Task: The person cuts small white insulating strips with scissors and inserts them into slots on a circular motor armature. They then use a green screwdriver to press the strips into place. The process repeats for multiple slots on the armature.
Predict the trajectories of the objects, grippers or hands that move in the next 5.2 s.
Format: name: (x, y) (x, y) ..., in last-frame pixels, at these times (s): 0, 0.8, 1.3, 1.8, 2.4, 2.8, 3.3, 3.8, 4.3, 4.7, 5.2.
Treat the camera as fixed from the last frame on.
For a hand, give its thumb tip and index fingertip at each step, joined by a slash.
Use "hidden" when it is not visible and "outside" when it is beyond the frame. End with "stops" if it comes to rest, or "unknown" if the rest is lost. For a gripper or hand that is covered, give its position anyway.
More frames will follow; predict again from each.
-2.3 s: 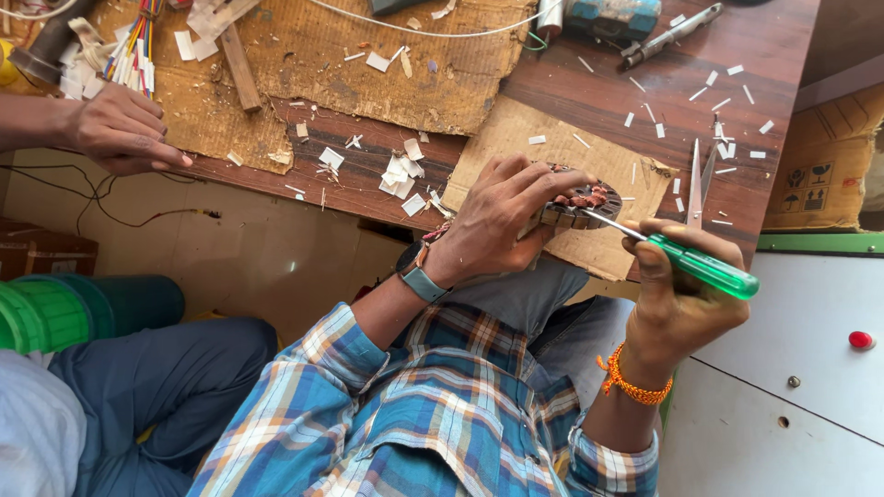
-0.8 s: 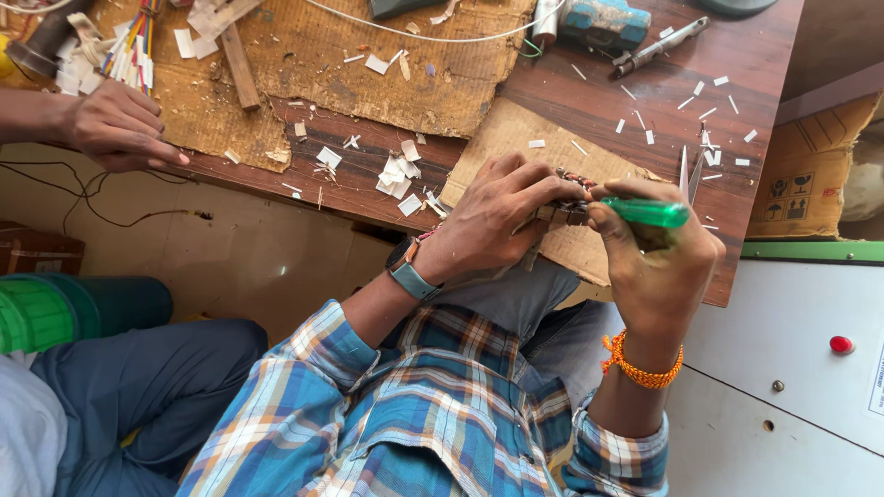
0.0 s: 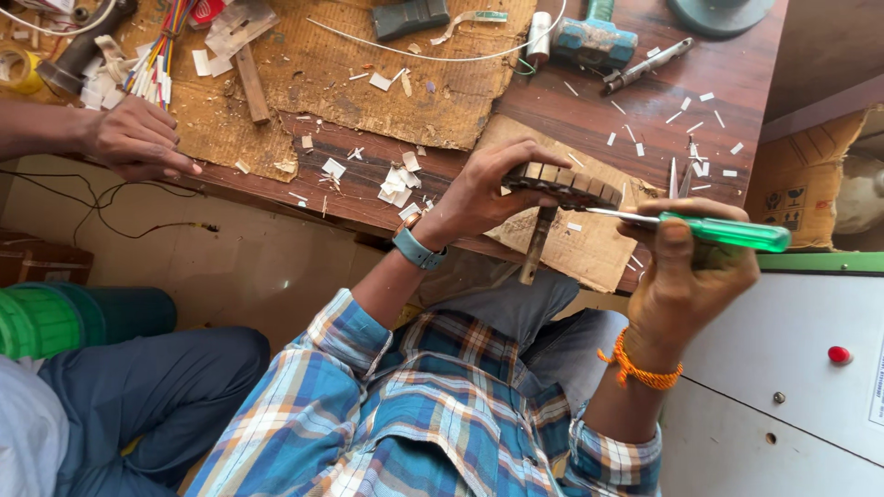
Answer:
circular motor armature with shaft: (561, 185) (570, 194) (570, 194) (568, 198) (583, 195) (576, 200) (575, 169) (574, 173) (591, 165) (568, 159) (570, 158)
green-handled screwdriver: (702, 228) (661, 198) (686, 238) (677, 237) (623, 272) (705, 216) (581, 121) stops
left hand: (550, 206)/(564, 163) (567, 199)/(600, 164) (563, 207)/(581, 173) (558, 211)/(578, 179) (571, 207)/(589, 173) (563, 214)/(577, 180) (546, 186)/(581, 153) (552, 187)/(572, 153) (582, 198)/(590, 140) (386, 195)/(374, 190) (427, 200)/(409, 167)
right hand: (675, 223)/(683, 206) (615, 193)/(631, 175) (648, 228)/(660, 209) (642, 228)/(659, 207) (593, 237)/(611, 231) (667, 209)/(666, 205) (626, 174)/(636, 156) (582, 179)/(585, 144) (586, 175)/(601, 147) (599, 184)/(621, 165) (611, 199)/(624, 175)

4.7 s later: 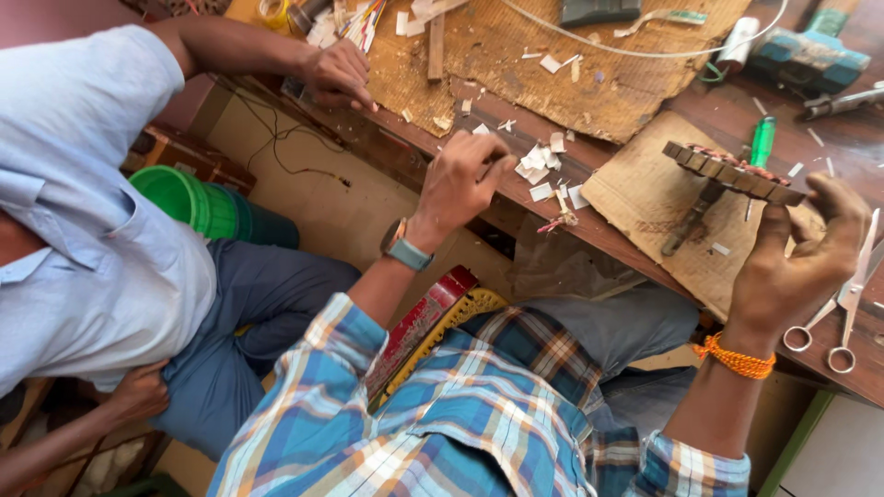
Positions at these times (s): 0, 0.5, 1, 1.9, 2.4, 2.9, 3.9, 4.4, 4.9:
small white insulating strip: hidden hidden hidden hidden hidden hidden (568, 244) (613, 292) (640, 300)
copper wire scrap with white sleeves: (558, 218) (558, 218) (558, 218) (525, 157) (725, 349) hidden hidden hidden hidden
left hand: (517, 162)/(506, 158) (556, 178)/(548, 141) (533, 216)/(537, 208) (537, 161)/(532, 157) (728, 363)/(746, 349) (739, 467)/(749, 467) (560, 242)/(563, 229) (608, 298)/(615, 284) (642, 311)/(654, 307)
right hand: (764, 199)/(802, 181) (773, 224)/(801, 199) (769, 225)/(803, 200) (799, 251)/(846, 234) (739, 369)/(755, 379) outside (584, 265)/(583, 251) (611, 298)/(618, 297) (791, 314)/(827, 330)

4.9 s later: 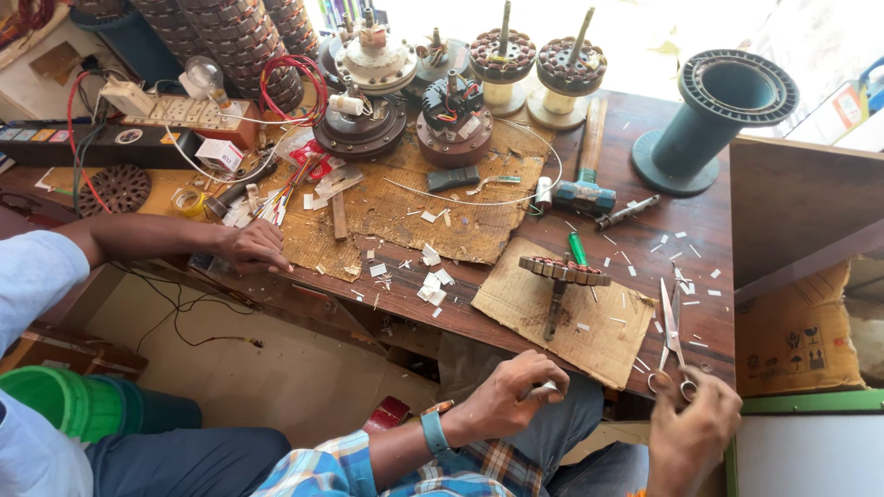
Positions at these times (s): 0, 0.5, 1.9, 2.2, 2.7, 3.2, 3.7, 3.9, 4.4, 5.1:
metal scissors: (671, 338) (679, 364) (592, 449) (592, 448) (642, 460) (656, 443) (654, 441) (654, 435) (566, 428) (555, 424)
small white insulating strip: (547, 388) (566, 397) (600, 393) (601, 392) (593, 379) (570, 431) (571, 435) (567, 420) (557, 383) (555, 380)
left hand: (552, 397)/(558, 390) (564, 397)/(574, 381) (599, 381)/(600, 384) (600, 382)/(599, 384) (591, 372)/(600, 373) (570, 435)/(573, 420) (570, 441)/(576, 429) (570, 436)/(585, 427) (557, 374)/(557, 373) (557, 369)/(555, 372)
right hand: (656, 373)/(683, 379) (664, 403)/(694, 398) outside/(541, 476) outside/(547, 482) outside/(577, 495) (575, 448)/(590, 426) (569, 449)/(589, 432) (570, 433)/(595, 419) (537, 491)/(527, 444) outside/(522, 451)

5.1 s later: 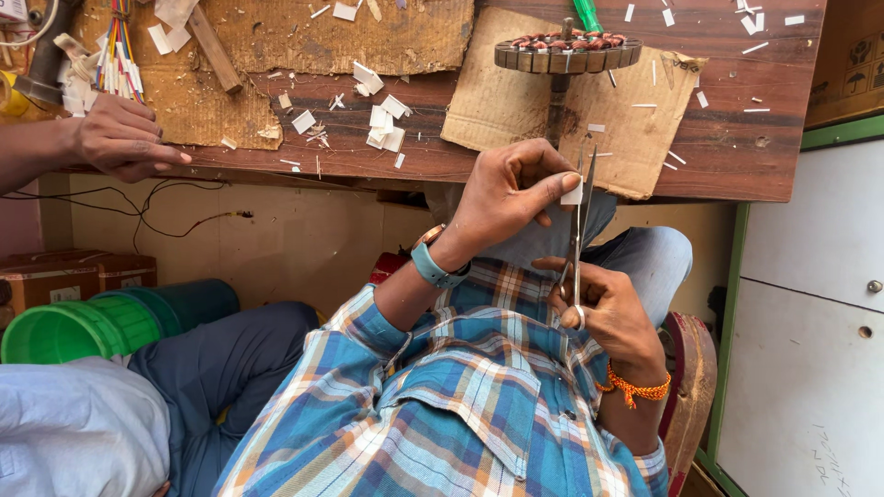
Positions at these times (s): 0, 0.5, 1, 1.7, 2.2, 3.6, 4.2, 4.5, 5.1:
metal scissors: (576, 242) (574, 237) (619, 230) (725, 240) (584, 238) (639, 225) (761, 176) (794, 135) (748, 131)
small white insulating strip: (572, 192) (564, 187) (567, 175) (602, 207) (592, 188) (557, 157) (562, 174) (563, 186) (582, 201)
left hand: (573, 179)/(571, 181) (566, 175)/(560, 177) (562, 159)/(561, 161) (588, 207)/(606, 190) (578, 187)/(592, 166) (556, 165)/(561, 161) (551, 180)/(560, 173) (554, 192)/(562, 183) (573, 202)/(578, 199)
right hand: (560, 323)/(540, 268) (547, 313)/(542, 264) (564, 282)/(566, 266) (617, 269)/(623, 238) (541, 316)/(544, 271) (587, 280)/(586, 261) (677, 236)/(729, 222) (733, 201)/(773, 215) (723, 203)/(750, 193)

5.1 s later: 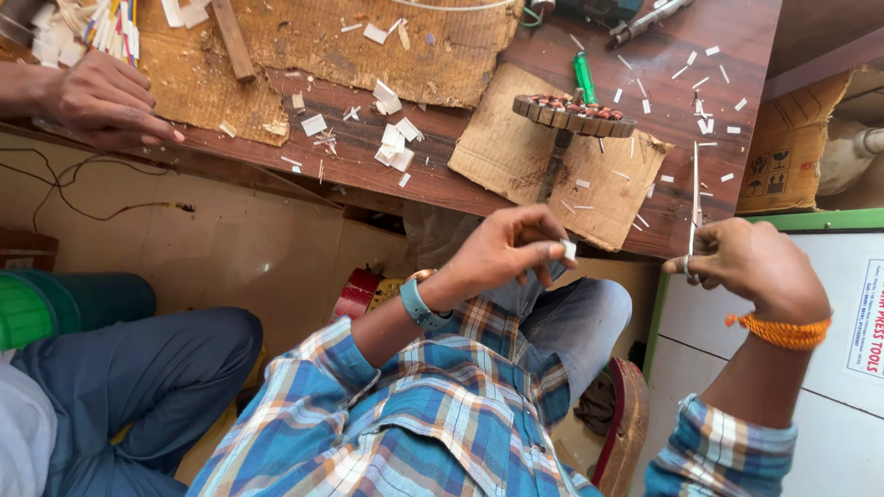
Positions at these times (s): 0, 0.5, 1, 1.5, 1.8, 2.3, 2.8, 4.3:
metal scissors: (693, 214) (674, 192) stops
small white insulating strip: (568, 250) (570, 225) (578, 233) (595, 241) (611, 238) (617, 247) (614, 261) (610, 281)
left hand: (560, 250)/(564, 247) (559, 225)/(560, 222) (571, 230)/(572, 228) (591, 246)/(587, 241) (610, 248)/(615, 233) (616, 255)/(621, 244) (617, 261)/(613, 255) (607, 303)/(623, 279)
right hand: (670, 270)/(690, 266) (576, 237)/(581, 215) (574, 240)/(582, 231) (594, 242)/(599, 229) (608, 228)/(609, 222) (614, 246)/(629, 237) (608, 262)/(622, 258) (612, 278)/(608, 271)

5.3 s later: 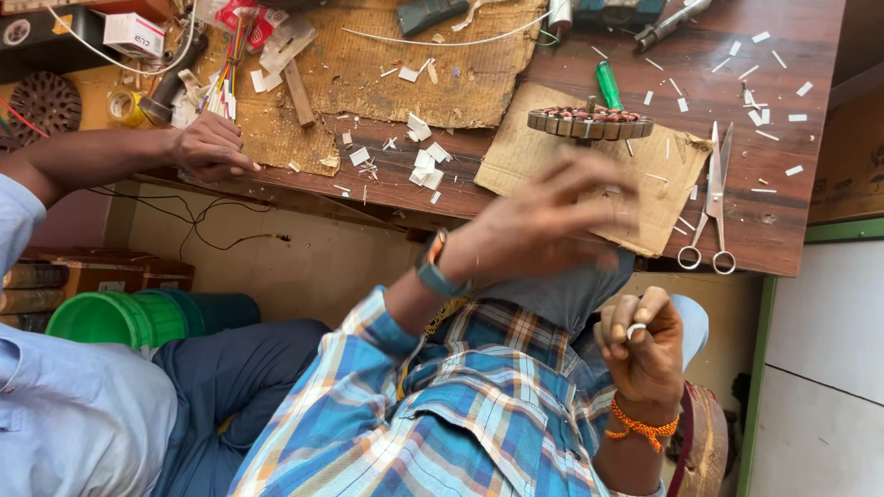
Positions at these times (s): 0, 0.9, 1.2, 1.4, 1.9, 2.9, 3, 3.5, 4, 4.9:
circular motor armature with shaft: (588, 124) (594, 136) (596, 111) (603, 105) (609, 104) (604, 115) (601, 115) (614, 123) (627, 118) (599, 113)
small white insulating strip: (635, 330) (612, 175) (599, 164) (611, 157) (628, 155) (626, 146) (626, 145) (632, 148) (637, 148) hidden
left hand: (605, 271)/(631, 231) (595, 160)/(607, 117) (593, 145)/(607, 99) (603, 146)/(619, 97) (621, 140)/(631, 107) (622, 148)/(625, 107) (615, 152)/(625, 108) (606, 156)/(627, 124) (622, 160)/(639, 124) (610, 158)/(651, 107)
right hand: (641, 333)/(638, 321) (620, 172)/(628, 172) (605, 159)/(612, 161) (614, 154)/(626, 153) (634, 145)/(648, 141) (633, 142)/(639, 140) (630, 147)/(632, 144) (639, 148)/(651, 143) (647, 156)/(646, 145) (636, 149)/(622, 134)

